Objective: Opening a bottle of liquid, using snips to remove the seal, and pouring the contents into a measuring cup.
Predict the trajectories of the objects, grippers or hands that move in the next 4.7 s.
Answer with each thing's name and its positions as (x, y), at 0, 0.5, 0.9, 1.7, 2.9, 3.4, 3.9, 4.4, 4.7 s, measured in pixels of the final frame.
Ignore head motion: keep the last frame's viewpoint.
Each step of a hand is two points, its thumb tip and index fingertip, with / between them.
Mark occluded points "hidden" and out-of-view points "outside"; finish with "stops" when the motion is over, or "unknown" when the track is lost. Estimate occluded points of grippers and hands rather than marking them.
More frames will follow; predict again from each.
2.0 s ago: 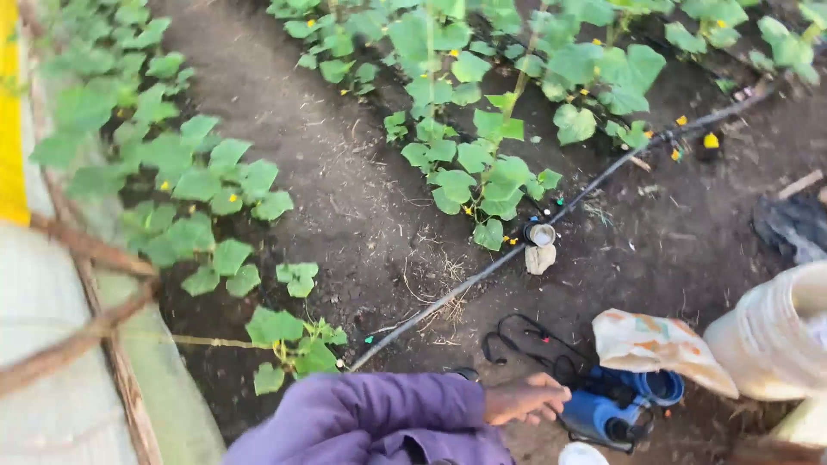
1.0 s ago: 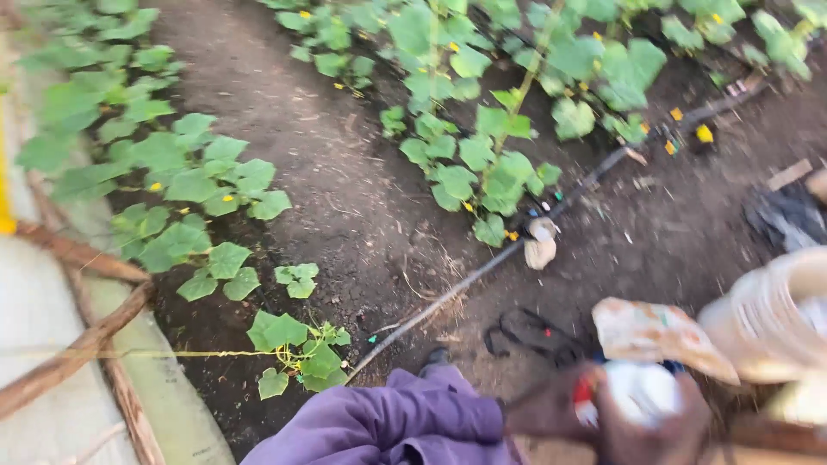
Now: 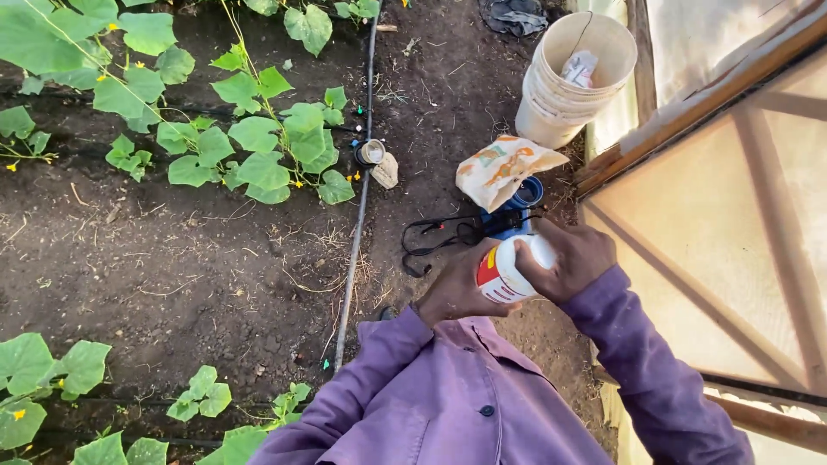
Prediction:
white bottle with red and yellow label: (508, 271) (502, 305) (490, 238) (480, 219) (499, 235) (487, 271) (482, 274) (467, 262) (470, 255)
white bottle cap: (540, 252) (538, 305) (521, 221) (510, 197) (528, 214) (515, 244) (510, 264) (484, 257) (496, 248)
left hand: (514, 314)/(510, 249) (485, 346)/(514, 298) (497, 273)/(491, 209) (496, 246)/(468, 191) (501, 267)/(487, 217) (478, 310)/(480, 259) (473, 313)/(490, 259) (471, 298)/(480, 232) (469, 290)/(477, 223)
right hand: (515, 245)/(540, 251) (507, 321)/(519, 285) (501, 229)/(509, 203) (477, 197)/(525, 199) (502, 208)/(533, 213) (504, 230)/(510, 232) (506, 283)/(489, 242) (504, 285)/(468, 250) (489, 273)/(480, 237)

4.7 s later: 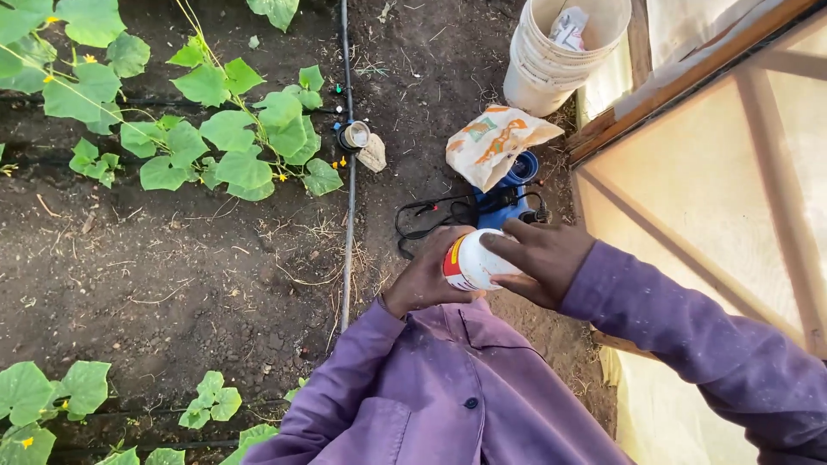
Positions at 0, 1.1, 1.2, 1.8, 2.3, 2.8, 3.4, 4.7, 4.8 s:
white bottle with red and yellow label: (473, 261) (468, 259) (469, 258) (430, 261) (387, 262) (422, 258) (481, 216) (364, 113) (364, 109)
white bottle cap: (500, 254) (508, 255) (517, 240) (505, 282) (482, 333) (423, 356) (458, 306) (513, 139) (522, 138)
white shopping bag with orange print: (495, 143) (495, 143) (495, 143) (495, 143) (495, 143) (495, 143) (495, 143) (495, 83) (503, 81)
left hand: (474, 297)/(478, 228) (474, 292)/(471, 229) (475, 291)/(469, 230) (443, 293)/(426, 236) (411, 290)/(390, 241) (437, 286)/(425, 236) (496, 240)/(484, 198) (374, 127)/(364, 101) (374, 123)/(364, 96)
right hand: (495, 282)/(483, 243) (513, 267)/(478, 233) (511, 258)/(489, 210) (511, 277)/(508, 247) (491, 315)/(497, 309) (457, 337)/(466, 337) (495, 276)/(502, 273) (505, 73)/(507, 79) (517, 68)/(517, 75)

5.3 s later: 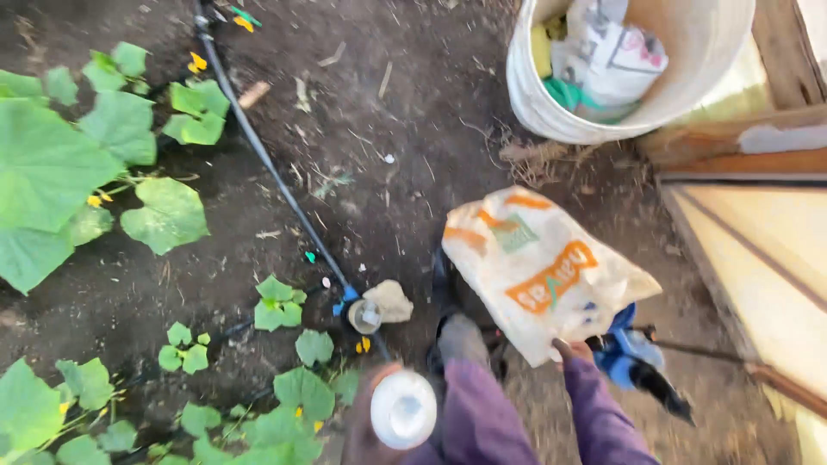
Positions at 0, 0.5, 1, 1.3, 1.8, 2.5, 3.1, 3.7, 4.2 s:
white bottle with red and yellow label: (402, 408) (438, 207) (397, 148) (366, 98) outside outside outside outside outside
white bottle cap: (558, 351) (524, 305) (509, 273) (506, 276) (495, 193) stops
left hand: (439, 390)/(404, 344) (464, 232)/(427, 171) (422, 174)/(391, 122) (384, 121)/(368, 69) outside outside outside outside outside
right hand: (545, 339)/(553, 347) (520, 292)/(531, 281) (507, 250)/(520, 243) (498, 243)/(512, 241) (466, 224)/(474, 224) (420, 92)/(422, 102) (425, 3)/(429, 13) outside outside

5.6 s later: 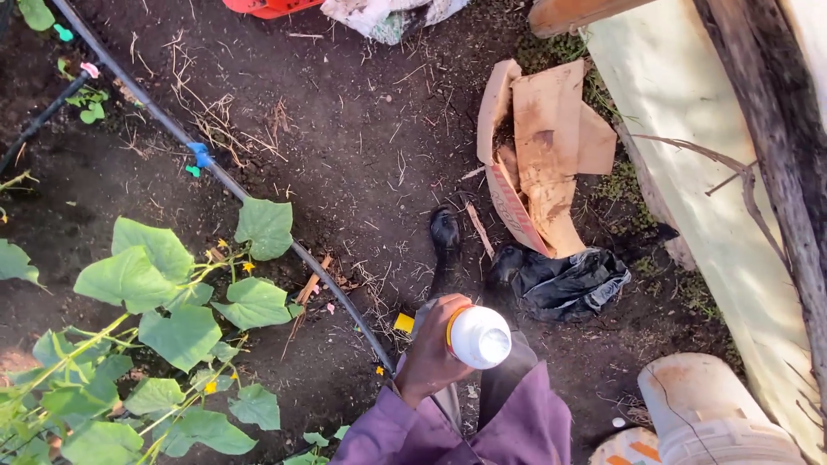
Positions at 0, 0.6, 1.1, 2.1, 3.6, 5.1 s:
white bottle with red and yellow label: (474, 336) (501, 349) (541, 344) (574, 364) (638, 432) outside
left hand: (488, 359)/(468, 303) (511, 373)/(498, 315) (544, 366)/(551, 323) (576, 379)/(592, 346) (636, 464)/(659, 414) outside/(583, 455)

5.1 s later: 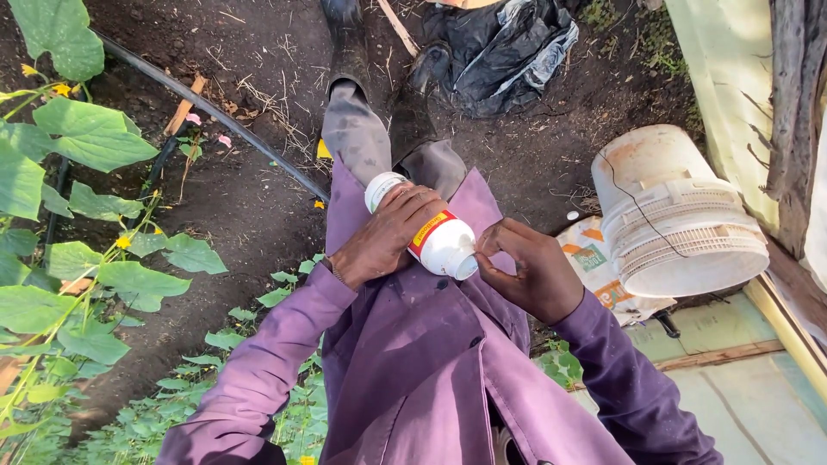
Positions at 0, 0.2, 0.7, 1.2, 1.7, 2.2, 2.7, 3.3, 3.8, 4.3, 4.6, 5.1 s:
white bottle with red and yellow label: (424, 229) (422, 227) (415, 228) (413, 229) (415, 221) (477, 257) outside outside outside outside outside outside
left hand: (423, 245)/(450, 208) (421, 245)/(448, 209) (419, 244)/(440, 209) (421, 246)/(440, 209) (419, 243)/(440, 202) (481, 275)/(509, 231) outside outside outside outside outside outside
right hand: (477, 256)/(489, 261) (471, 257)/(482, 262) (466, 260)/(469, 263) (462, 265)/(468, 269) (466, 256)/(474, 268) (539, 342)/(554, 305) outside outside outside outside outside outside

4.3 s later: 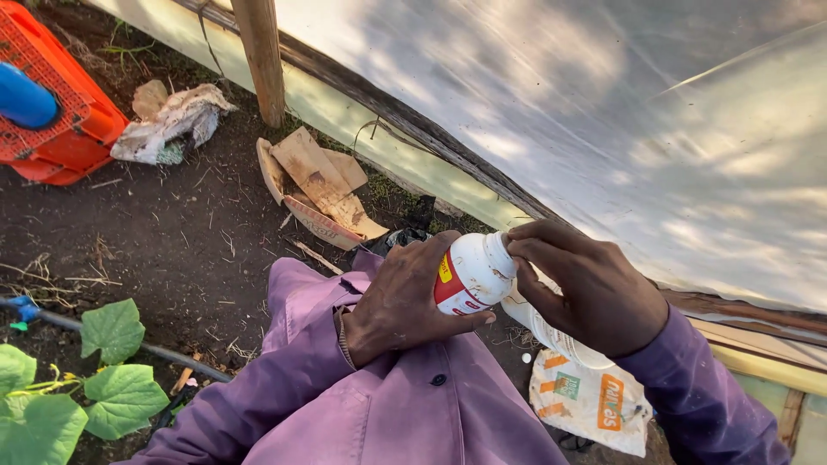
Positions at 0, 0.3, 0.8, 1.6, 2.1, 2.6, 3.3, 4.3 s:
white bottle with red and yellow label: (463, 276) (456, 279) (456, 283) (447, 286) (443, 288) (441, 287) (442, 278) (445, 280)
left hand: (491, 318)/(468, 241) (484, 319)/(462, 243) (480, 326)/(454, 245) (468, 327)/(449, 248) (465, 330)/(450, 250) (463, 330)/(449, 248) (464, 321)/(447, 242) (464, 322)/(449, 243)
right hand: (517, 270)/(508, 254) (505, 271)/(502, 257) (512, 266)/(496, 264) (505, 276)/(493, 271) (501, 279)/(488, 267) (494, 277)/(493, 276) (491, 272)/(496, 275) (493, 264)/(495, 273)

